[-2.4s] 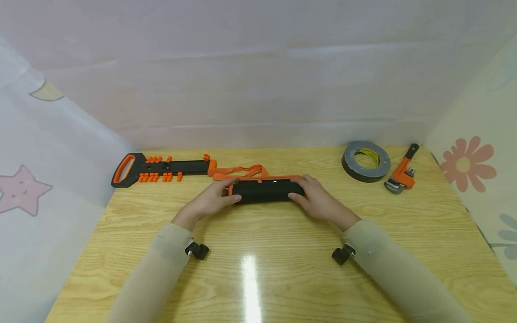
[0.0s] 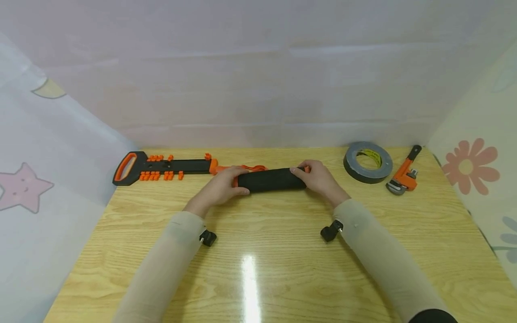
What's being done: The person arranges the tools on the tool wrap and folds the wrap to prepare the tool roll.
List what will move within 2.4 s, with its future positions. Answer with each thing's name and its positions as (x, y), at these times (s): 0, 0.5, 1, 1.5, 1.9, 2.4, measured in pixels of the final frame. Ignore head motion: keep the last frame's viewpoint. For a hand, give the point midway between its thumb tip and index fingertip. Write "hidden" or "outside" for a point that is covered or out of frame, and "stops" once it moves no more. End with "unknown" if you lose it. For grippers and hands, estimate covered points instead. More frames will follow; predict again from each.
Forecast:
right hand: (287, 168) (289, 179) (290, 177) stops

